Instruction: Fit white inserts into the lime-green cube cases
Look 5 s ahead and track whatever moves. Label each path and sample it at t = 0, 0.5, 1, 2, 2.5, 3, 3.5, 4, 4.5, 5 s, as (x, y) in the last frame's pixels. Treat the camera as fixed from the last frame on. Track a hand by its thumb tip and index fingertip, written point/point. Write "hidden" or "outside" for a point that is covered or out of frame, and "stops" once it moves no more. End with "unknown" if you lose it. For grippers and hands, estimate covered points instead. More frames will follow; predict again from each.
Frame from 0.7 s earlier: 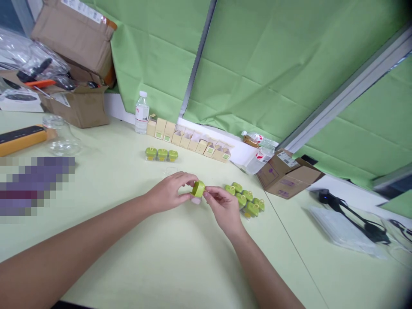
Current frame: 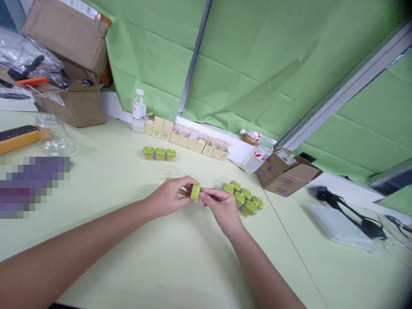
lime-green cube lid: (195, 191) (193, 191) (196, 193) (182, 201) (179, 206) stops
small yellow ring pin: hidden hidden hidden (182, 167) (183, 168) (191, 187) hidden hidden hidden (198, 195)
left hand: (194, 199)/(198, 189) (192, 190)/(198, 185) (192, 196)/(197, 189) (183, 169)/(177, 169) (181, 166)/(183, 167) (190, 188)/(194, 184) (194, 199)/(200, 190) (193, 203)/(199, 192) (193, 205)/(201, 195) (197, 199)/(196, 194)
right hand: (200, 194)/(199, 190) (199, 193)/(201, 192) (194, 199)/(198, 186) (185, 208)/(189, 200) (186, 208)/(187, 192) (198, 200)/(197, 191) (196, 205)/(192, 194) (195, 208)/(187, 198) (197, 208)/(190, 201) (201, 199)/(197, 192)

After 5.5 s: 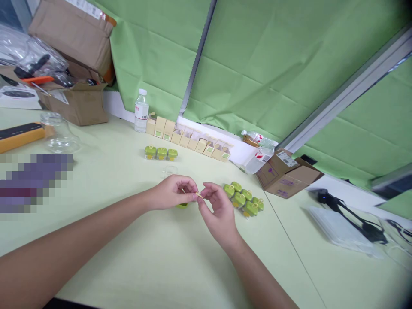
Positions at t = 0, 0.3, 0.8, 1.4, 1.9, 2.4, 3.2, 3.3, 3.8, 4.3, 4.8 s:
left hand: (199, 198)/(197, 197) (199, 200)/(196, 199) (198, 200)/(196, 200) (198, 197)/(196, 195) (195, 189)/(191, 187) (195, 189)/(191, 187) (196, 196)/(194, 194) (196, 198)/(194, 196) (181, 210)/(189, 195) (188, 209)/(195, 202) (188, 212)/(192, 208)
right hand: (201, 199)/(204, 186) (204, 197)/(209, 183) (201, 200)/(206, 184) (212, 189)/(211, 190) (228, 190)/(231, 201) (220, 190)/(221, 196) (204, 195)/(205, 196) (194, 203)/(198, 198) (201, 193)/(205, 192) (197, 202)/(190, 201) (193, 207)/(188, 212)

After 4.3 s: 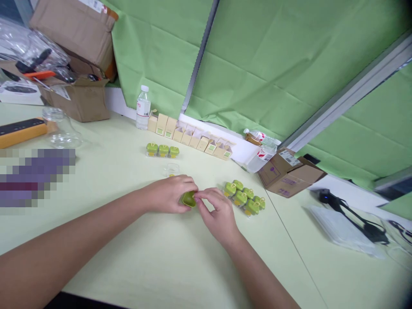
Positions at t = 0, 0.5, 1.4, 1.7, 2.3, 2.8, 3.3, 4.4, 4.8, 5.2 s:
lime-green cube lid: (188, 199) (187, 204) (190, 200) (192, 203) (193, 204) (193, 210) (195, 210) (197, 199) (197, 185) (203, 186)
left hand: (189, 207)/(196, 199) (189, 209)/(193, 206) (191, 206)/(196, 200) (193, 208)/(197, 203) (194, 206)/(198, 204) (195, 210)/(200, 211) (195, 209)/(202, 210) (197, 208)/(204, 196) (202, 194)/(199, 184) (201, 186)/(200, 181)
right hand: (198, 200)/(192, 198) (195, 204)/(189, 209) (197, 201)/(197, 199) (194, 201)/(197, 195) (197, 203)/(197, 196) (195, 207)/(197, 200) (196, 204)/(200, 200) (207, 196)/(198, 191) (199, 197)/(196, 195) (204, 191)/(205, 196)

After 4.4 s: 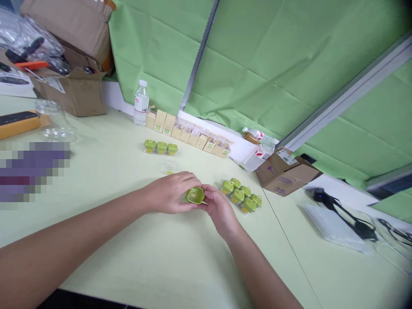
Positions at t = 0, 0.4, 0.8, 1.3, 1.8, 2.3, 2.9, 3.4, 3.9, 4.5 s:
lime-green cube lid: (196, 196) (196, 182) (202, 183) (212, 179) (204, 185) stops
white insert: hidden hidden (195, 192) (196, 184) (198, 177) (198, 180) (198, 183) stops
left hand: (195, 205)/(202, 193) (200, 191)/(198, 181) (199, 183)/(198, 179) (193, 199)/(203, 199) (201, 178)/(197, 173) (202, 183)/(198, 177) (201, 186)/(199, 180) (203, 186)/(202, 182) (203, 189)/(203, 185) (203, 192)/(197, 185)
right hand: (205, 193)/(197, 188) (197, 194)/(195, 192) (203, 188)/(203, 193) (216, 185)/(217, 190) (209, 187)/(206, 190) (210, 186)/(210, 189) (207, 185)/(208, 179) (208, 184)/(207, 178) (208, 183)/(205, 180) (204, 185)/(204, 180)

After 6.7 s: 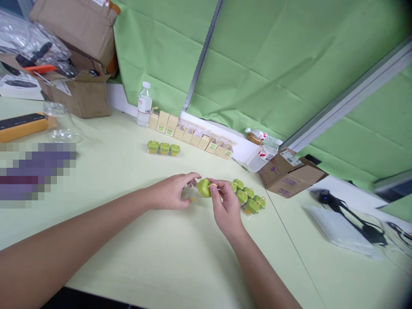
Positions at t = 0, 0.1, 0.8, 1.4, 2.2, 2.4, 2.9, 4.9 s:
lime-green cube lid: (204, 187) (203, 189) (198, 194) (198, 194) (195, 198) (206, 183) (229, 174) (228, 176)
clear cube case base: (191, 192) (190, 193) (193, 202) (194, 202) (194, 204) (205, 190) hidden (225, 181)
lime-green cube lid: (153, 145) (153, 145) (153, 145) (153, 145) (153, 145) (153, 145) (153, 145) (170, 162)
clear cube case base: (153, 151) (153, 151) (153, 151) (153, 151) (153, 151) (153, 151) (153, 151) (168, 167)
left hand: (191, 200)/(203, 180) (190, 203)/(204, 182) (190, 208)/(207, 179) (192, 208)/(206, 178) (194, 208)/(204, 178) (196, 193)/(198, 170) (187, 187)/(193, 169) (172, 168)/(173, 149)
right hand: (212, 186)/(210, 185) (210, 187)/(207, 187) (204, 192)/(199, 187) (206, 191)/(202, 187) (198, 196)/(193, 195) (211, 179)/(207, 179) (231, 173)/(228, 174) unknown

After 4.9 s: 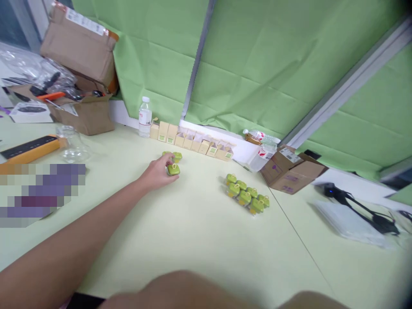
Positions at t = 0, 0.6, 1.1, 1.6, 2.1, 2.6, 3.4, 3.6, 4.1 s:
lime-green cube lid: (173, 169) (178, 175) (193, 190) (196, 199) (211, 192) (204, 191) (201, 198) (200, 192) (198, 189)
clear cube case base: (172, 174) (176, 180) (190, 195) (192, 203) (190, 190) (186, 184) (179, 175) stops
white insert: hidden hidden hidden hidden (208, 197) (202, 197) (200, 201) stops
left hand: (176, 175)/(175, 157) (182, 183)/(184, 163) (196, 201)/(201, 176) (199, 212)/(207, 184) (194, 199)/(196, 175) (192, 192)/(207, 180) (194, 202)/(212, 195) (192, 200)/(210, 188) (196, 198)/(205, 186)

